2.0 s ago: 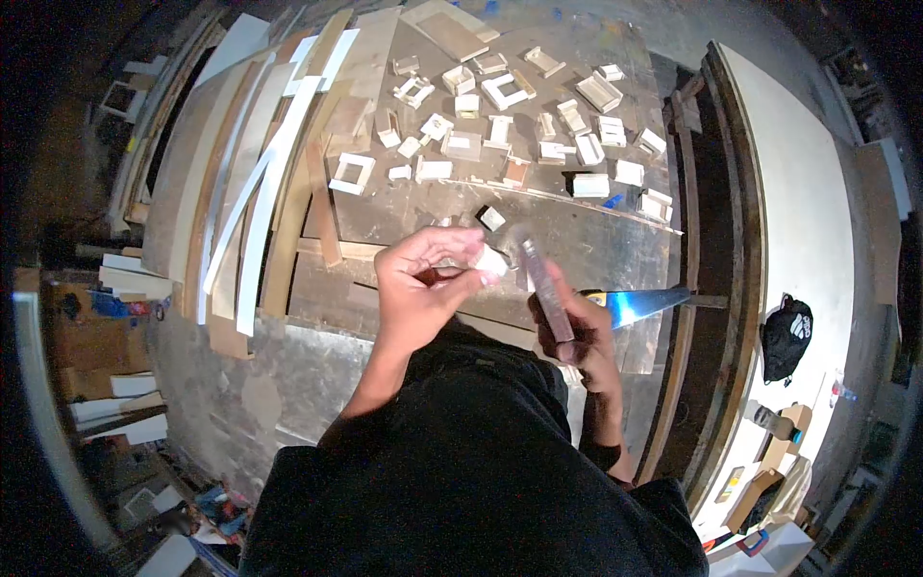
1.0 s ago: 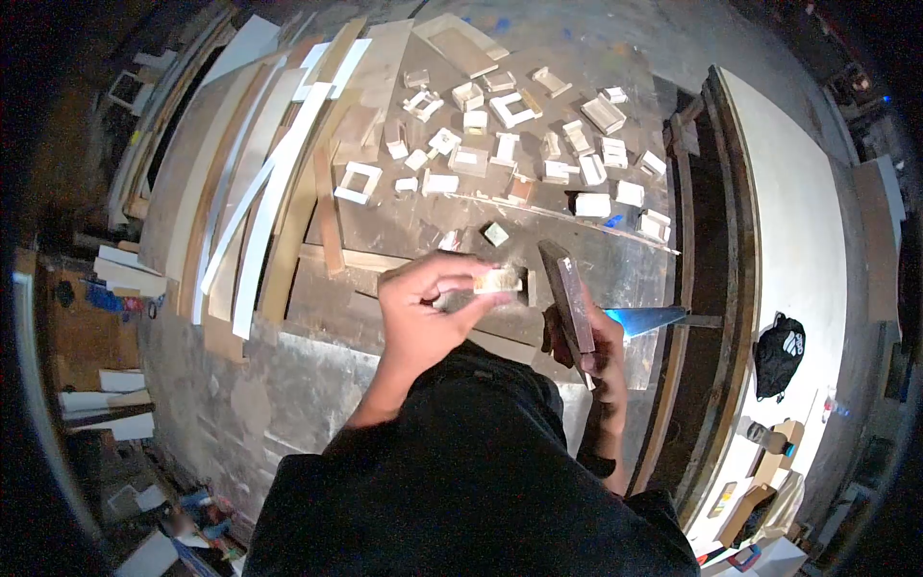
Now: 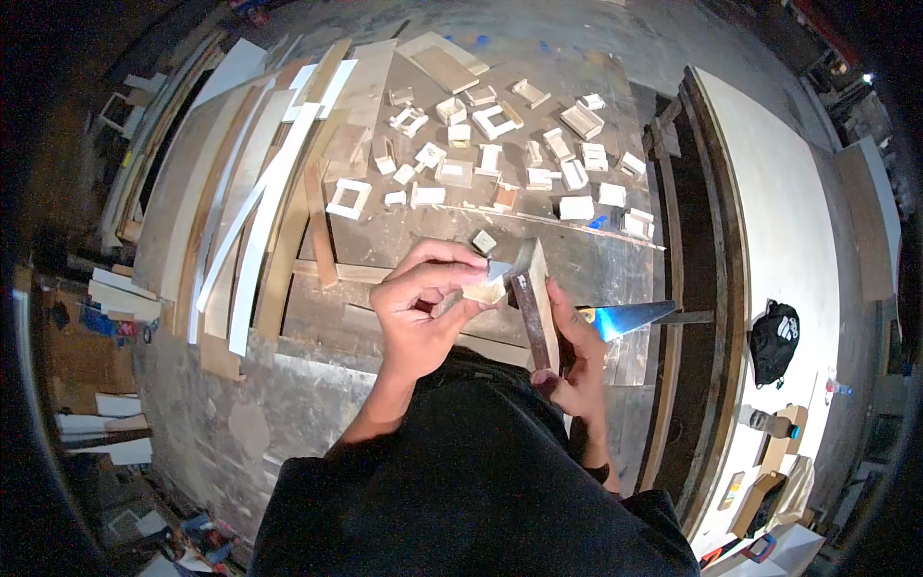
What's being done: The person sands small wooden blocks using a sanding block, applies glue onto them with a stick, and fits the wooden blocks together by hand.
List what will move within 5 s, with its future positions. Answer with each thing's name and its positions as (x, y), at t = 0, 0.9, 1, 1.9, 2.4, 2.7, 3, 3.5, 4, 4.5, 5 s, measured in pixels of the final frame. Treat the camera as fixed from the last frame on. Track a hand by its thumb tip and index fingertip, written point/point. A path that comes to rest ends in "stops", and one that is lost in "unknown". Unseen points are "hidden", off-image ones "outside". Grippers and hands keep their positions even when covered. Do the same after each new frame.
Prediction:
small white-faced wooden block: (486, 284) (447, 331) (453, 330) (420, 300) (414, 290) (440, 291) (450, 283) (452, 290) (436, 299) (439, 306) (473, 319)
dark-faced sanding block: (535, 307) (481, 381) (478, 362) (482, 363) (462, 355) (463, 344) (489, 324) (480, 315) (560, 267) (555, 267) (540, 269)
left hand: (484, 295)/(479, 272) (449, 342)/(422, 312) (449, 338)/(426, 314) (417, 318)/(409, 276) (394, 308)/(416, 267) (421, 305)/(432, 256) (441, 301)/(425, 249) (459, 310)/(444, 274) (423, 303)/(428, 265) (435, 310)/(429, 289) (469, 324)/(466, 311)
right hand: (527, 373)/(553, 288) (507, 433)/(515, 334) (502, 415)/(505, 318) (522, 429)/(508, 340) (500, 412)/(501, 320) (490, 404)/(506, 313) (498, 377)/(528, 304) (499, 377)/(518, 302) (560, 290)/(586, 259) (546, 277)/(560, 262) (476, 320)/(470, 309)

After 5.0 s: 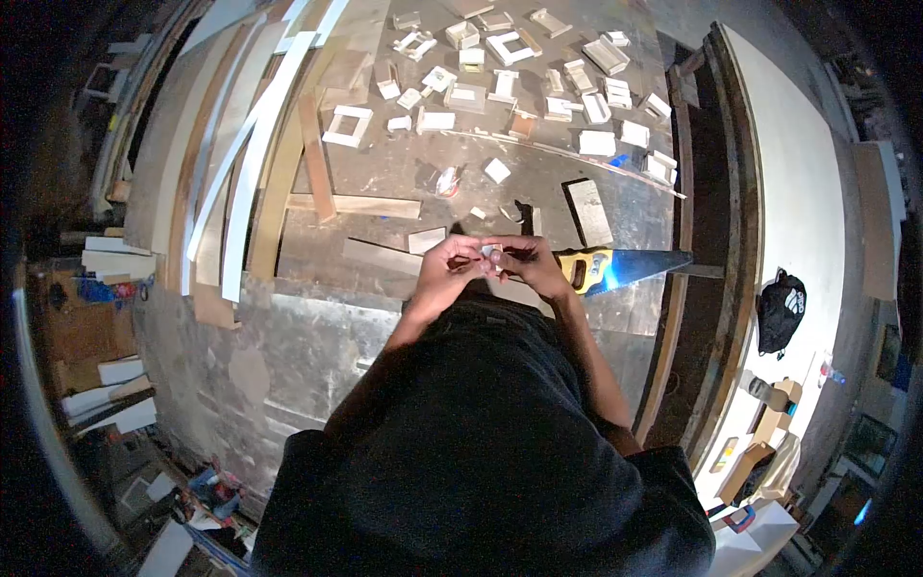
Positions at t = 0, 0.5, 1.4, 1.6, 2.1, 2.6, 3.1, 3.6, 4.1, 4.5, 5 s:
small white-faced wooden block: (490, 255) (545, 247) (535, 230) (535, 227) (531, 233) (537, 247) (537, 246) (540, 250) (534, 240) (525, 241) (472, 198)
larger rectangular wooden block: (427, 241) (437, 241) (492, 231) (497, 226) (511, 251) (513, 259) (511, 258) (514, 260) (511, 250) (512, 262) (449, 223)
left hand: (486, 261)/(482, 247) (434, 253)/(431, 230) (507, 240)/(498, 195) (508, 228)/(497, 185) (508, 245)/(506, 193) (511, 253)/(521, 204) (504, 244)/(525, 217) (506, 248)/(532, 221) (501, 238)/(528, 220) (490, 246)/(510, 215) (444, 234)/(437, 187)
right hand: (493, 257)/(486, 244) (541, 250)/(540, 232) (531, 249)/(537, 212) (525, 248)/(535, 210) (538, 257)/(540, 219) (532, 285)/(543, 228) (536, 283)/(543, 227) (539, 286)/(544, 230) (537, 275)/(541, 219) (542, 274)/(532, 214) (475, 227)/(471, 188)

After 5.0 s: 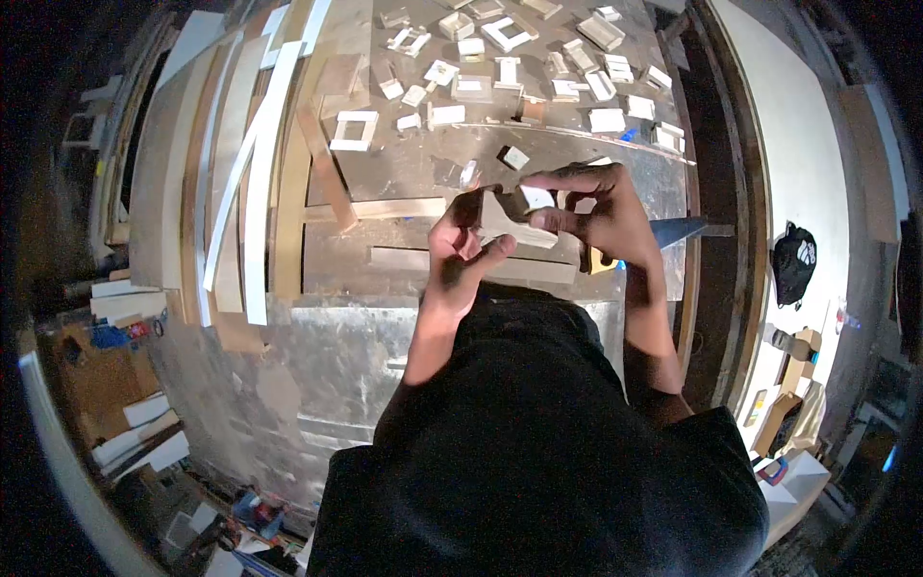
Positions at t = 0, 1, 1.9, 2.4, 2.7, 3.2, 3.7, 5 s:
small white-faced wooden block: (534, 198) (421, 231) (446, 201) (430, 198) (421, 196) (405, 193) hidden (336, 182)
larger rectangular wooden block: (512, 224) hidden hidden hidden hidden (473, 248) stops
wooden glue stick: hidden hidden (466, 170) (460, 167) (468, 171) (468, 164) (457, 171) (365, 183)
left hand: (507, 234)/(488, 188) (416, 237)/(432, 217) (449, 208)/(457, 199) (438, 201)/(448, 179) (446, 211)/(451, 192) (412, 203)/(413, 185) (452, 212)/(452, 205) (327, 191)/(340, 161)
right hand: (540, 226)/(531, 188) (427, 217)/(420, 224) (463, 163)/(473, 172) (461, 163)/(469, 168) (474, 165)/(476, 176) (479, 161)/(482, 179) (455, 163)/(463, 169) (376, 183)/(380, 176)

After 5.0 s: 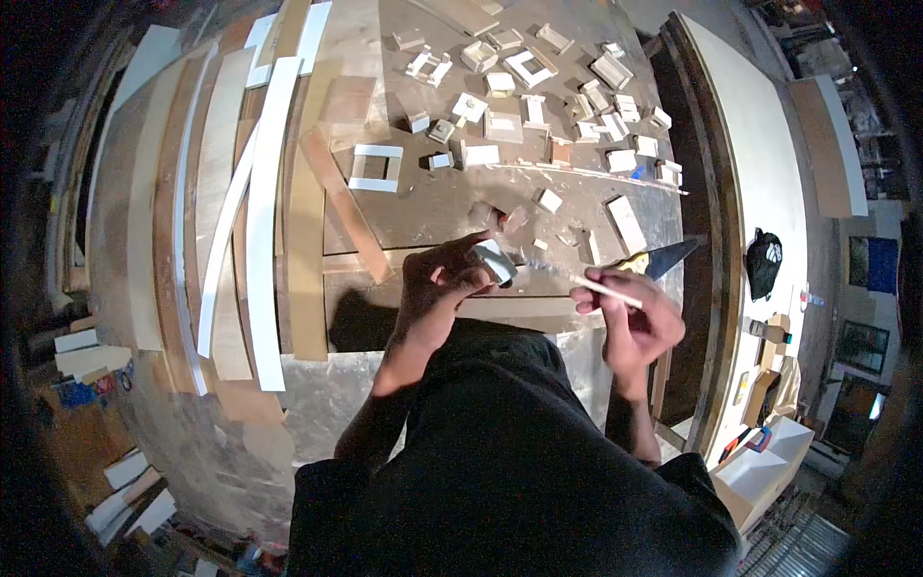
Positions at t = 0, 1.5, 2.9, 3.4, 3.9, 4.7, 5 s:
small white-faced wooden block: (493, 263) (508, 382) (506, 372) (495, 343) (479, 330) (484, 354) (478, 353)
wooden glue stick: (586, 283) (574, 426) (581, 408) (579, 383) (542, 386) (539, 372) (533, 386)
left hand: (489, 274)/(487, 234) (511, 408)/(479, 359) (468, 365)/(507, 356) (464, 347)/(487, 318) (457, 345)/(463, 301) (450, 363)/(465, 334) (452, 365)/(465, 338)
right hand: (609, 288)/(604, 277) (601, 449)/(611, 436) (617, 407)/(621, 416) (622, 403)/(615, 389) (593, 405)/(591, 393) (576, 375)/(586, 378) (589, 395)/(590, 383)

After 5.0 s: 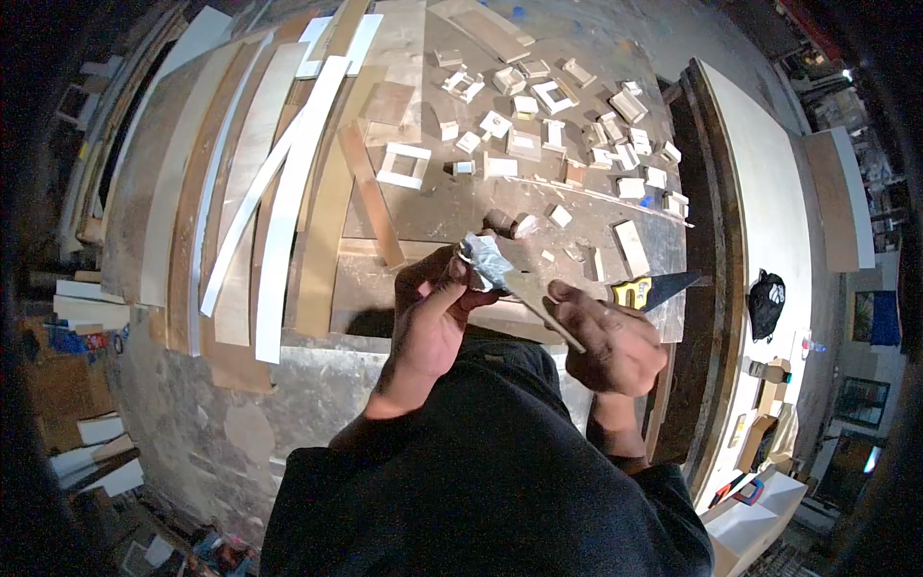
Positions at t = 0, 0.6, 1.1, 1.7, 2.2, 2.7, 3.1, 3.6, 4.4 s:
small white-faced wooden block: (482, 263) (479, 255) (485, 265) (504, 262) (511, 268) (516, 272) (505, 260) (508, 258) (448, 252)
wooden glue stick: (529, 296) (565, 309) (561, 293) (550, 311) (539, 321) (561, 309) (557, 321) (560, 279) (555, 227)
left hand: (457, 268)/(472, 249) (451, 257)/(466, 234) (460, 264)/(476, 250) (479, 260)/(494, 242) (500, 277)/(500, 241) (504, 281)/(497, 239) (488, 270)/(489, 235) (490, 266)/(491, 231) (435, 255)/(436, 234)
right hand: (583, 310)/(583, 294) (612, 328)/(603, 314) (597, 322)/(588, 304) (588, 341)/(590, 326) (578, 338)/(579, 324) (601, 341)/(599, 314) (598, 351)/(594, 322) (589, 311)/(587, 293) (564, 230)/(565, 228)

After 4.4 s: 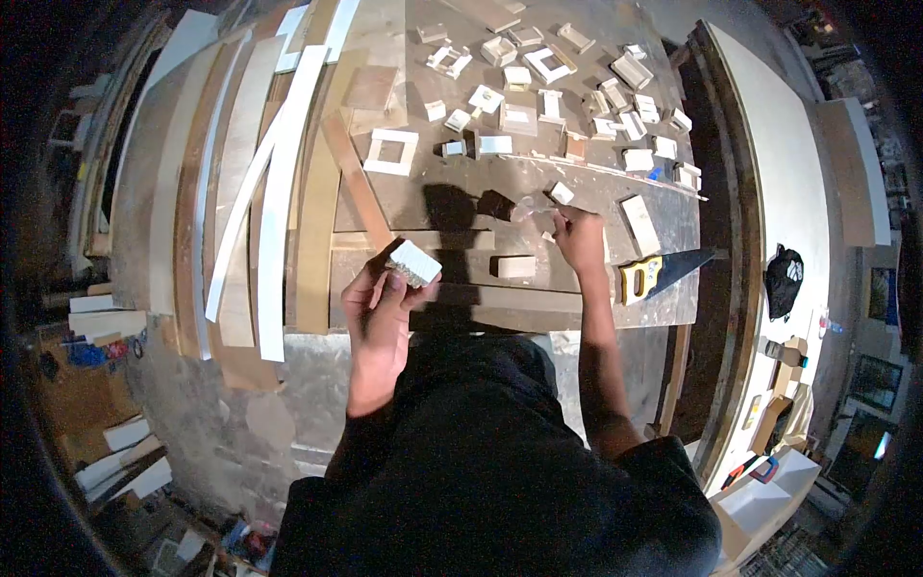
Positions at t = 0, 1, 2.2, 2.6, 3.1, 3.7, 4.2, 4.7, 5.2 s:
small white-faced wooden block: (412, 265) hidden (409, 291) (449, 263) (493, 257) (509, 269) (523, 273) (537, 279) (544, 289)
larger rectangular wooden block: (516, 267) (516, 267) (514, 286) (526, 279) (530, 284) (539, 288) (553, 290) (561, 294) (567, 300)
left hand: (397, 270)/(399, 245) (377, 363)/(359, 299) (392, 289)/(396, 250) (449, 274)/(450, 228) (490, 282)/(495, 225) (462, 294)/(510, 283) (509, 303)/(522, 264) (518, 309)/(527, 275) (522, 322)/(523, 263)
right hand: (560, 216)/(561, 212) (536, 221)/(539, 191) (508, 316)/(514, 267) (512, 323)/(520, 245) (537, 307)/(519, 243) (536, 323)/(525, 244) (557, 320)/(541, 248) (569, 320)/(549, 253) (591, 318)/(559, 256)

